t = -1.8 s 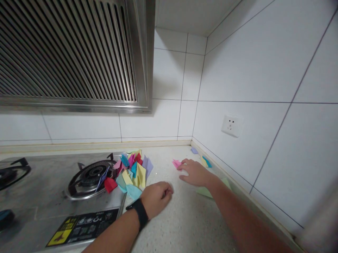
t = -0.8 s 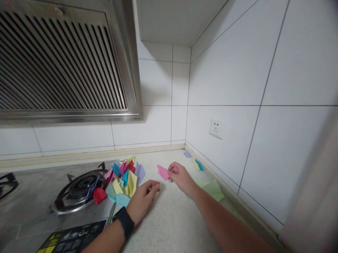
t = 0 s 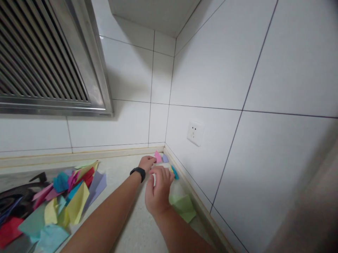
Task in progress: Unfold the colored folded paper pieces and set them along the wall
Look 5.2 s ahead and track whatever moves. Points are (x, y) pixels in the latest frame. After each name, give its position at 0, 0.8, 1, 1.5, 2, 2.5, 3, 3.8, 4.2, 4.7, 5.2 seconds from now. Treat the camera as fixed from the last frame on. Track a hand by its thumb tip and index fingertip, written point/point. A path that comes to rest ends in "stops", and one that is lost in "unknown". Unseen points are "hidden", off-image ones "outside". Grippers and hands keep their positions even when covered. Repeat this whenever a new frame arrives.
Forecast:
small pink folded paper: (158, 157) (164, 157) stops
left hand: (158, 160)/(156, 163) (163, 160)/(162, 163) (163, 161)/(162, 165) (162, 161)/(161, 160) (165, 162)/(163, 162) (164, 163)/(165, 161) (164, 162)/(165, 160) (162, 163)/(166, 160) (162, 162)/(166, 159) (147, 138)/(148, 133) (118, 219)/(129, 213)
right hand: (153, 178)/(150, 176) (152, 178)/(148, 178) (145, 184)/(142, 184) (151, 178)/(148, 177) (155, 175)/(152, 174) (150, 178)/(147, 177) unknown

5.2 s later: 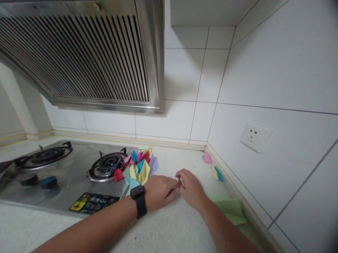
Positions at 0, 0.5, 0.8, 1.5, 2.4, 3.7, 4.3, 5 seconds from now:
large yellow paper airplane: (144, 172) (144, 172) (144, 171) (160, 171) (168, 181) (166, 185) (163, 191) (163, 182)
left hand: (176, 193)/(182, 192) (158, 188)/(158, 187) (143, 169)/(137, 172) (150, 171)/(147, 178) (161, 183)/(161, 179) (155, 176)/(153, 180) (159, 185)/(158, 185) (154, 176)/(154, 176)
right hand: (182, 183)/(177, 180) (175, 189)/(169, 186) (175, 190)/(170, 190) (177, 177)/(176, 173) (172, 179)/(172, 181) (173, 177)/(174, 179) (166, 183)/(168, 186) (172, 179)/(172, 180)

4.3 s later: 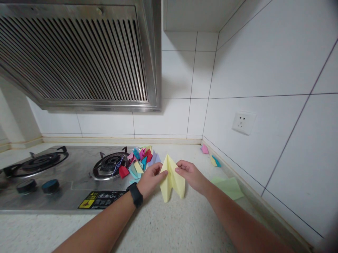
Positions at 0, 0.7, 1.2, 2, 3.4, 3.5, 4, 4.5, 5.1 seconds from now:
large yellow paper airplane: (171, 179) (168, 172) (168, 164) (171, 166) (224, 183) (225, 185) (219, 194) (210, 195) (227, 192)
left hand: (168, 172)/(166, 174) (162, 165)/(161, 166) (159, 162)/(167, 169) (161, 163)/(165, 168) (167, 173)/(173, 185) (167, 172)/(172, 184) (166, 172)/(172, 184) (167, 174)/(172, 185) (168, 175)/(172, 186)
right hand: (175, 168)/(176, 172) (178, 166)/(178, 167) (180, 170)/(174, 168) (183, 162)/(181, 156) (234, 170)/(230, 173) (236, 173)/(232, 176) (224, 180)/(218, 177) (213, 187)/(210, 188) (203, 189)/(201, 191)

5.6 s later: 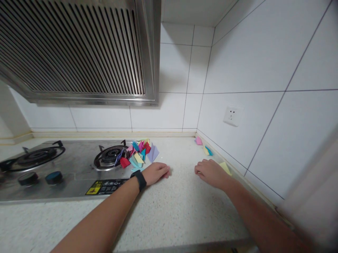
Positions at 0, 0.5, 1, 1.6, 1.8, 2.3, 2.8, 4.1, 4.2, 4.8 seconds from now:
small yellow folded paper: (138, 158) (138, 158) (138, 158) (138, 158) hidden hidden hidden (150, 151) (153, 149) (168, 158)
left hand: (171, 167)/(170, 176) (172, 175)/(166, 178) (171, 175)/(166, 177) (166, 170)/(162, 171) (155, 161)/(155, 161) unknown
right hand: (199, 173)/(199, 175) (172, 158)/(171, 160) (173, 169)/(171, 169) (174, 169)/(172, 170) (174, 168)/(172, 169) (174, 168)/(172, 169) (174, 168)/(172, 170) (174, 169)/(173, 170) (175, 169)/(173, 170) (175, 158)/(174, 158)

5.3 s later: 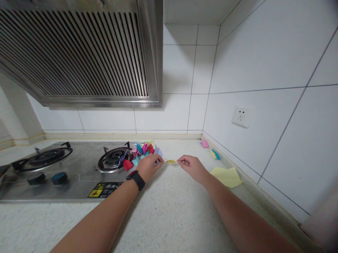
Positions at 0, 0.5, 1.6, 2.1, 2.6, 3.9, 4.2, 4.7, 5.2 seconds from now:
small yellow folded paper: (171, 162) (171, 162) (171, 166) (170, 173) (171, 172) (171, 173) (171, 173) (171, 172) (173, 165)
left hand: (162, 163)/(162, 163) (162, 164)/(163, 164) (164, 169)/(165, 169) (165, 175)/(167, 173) (166, 175)/(165, 175) (164, 174)/(164, 173) (164, 175)/(165, 173) (165, 175)/(166, 174) (166, 168)/(168, 163)
right hand: (179, 163)/(178, 163) (179, 164)/(178, 164) (178, 169)/(174, 166) (178, 175)/(176, 173) (178, 174)/(177, 175) (183, 175)/(177, 174) (181, 174)/(176, 174) (180, 176)/(176, 175) (182, 167)/(178, 167)

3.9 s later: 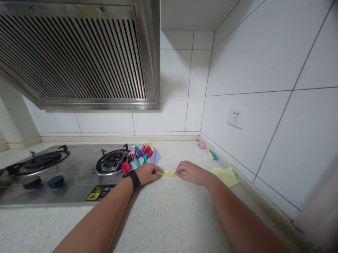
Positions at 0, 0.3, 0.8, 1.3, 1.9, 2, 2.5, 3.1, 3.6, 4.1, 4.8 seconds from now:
small yellow folded paper: (169, 174) (169, 174) (169, 173) (171, 166) (171, 164) (171, 164) (170, 164) (169, 164) (171, 163) (166, 163) (191, 146)
left hand: (162, 176)/(162, 174) (163, 177)/(163, 174) (163, 176)/(164, 175) (164, 169)/(166, 164) (162, 164)/(163, 165) (162, 164)/(163, 165) (162, 165)/(163, 165) (163, 165)/(165, 165) (162, 163)/(164, 164) (159, 161)/(159, 163) (157, 162)/(159, 159)
right hand: (180, 176)/(175, 175) (179, 175)/(174, 175) (178, 176)/(174, 176) (179, 168)/(176, 168) (176, 167)/(173, 159) (176, 168)/(174, 162) (177, 167)/(175, 165) (178, 164)/(176, 165) (180, 164)/(177, 164) (178, 168)/(175, 168) (192, 163)/(191, 154)

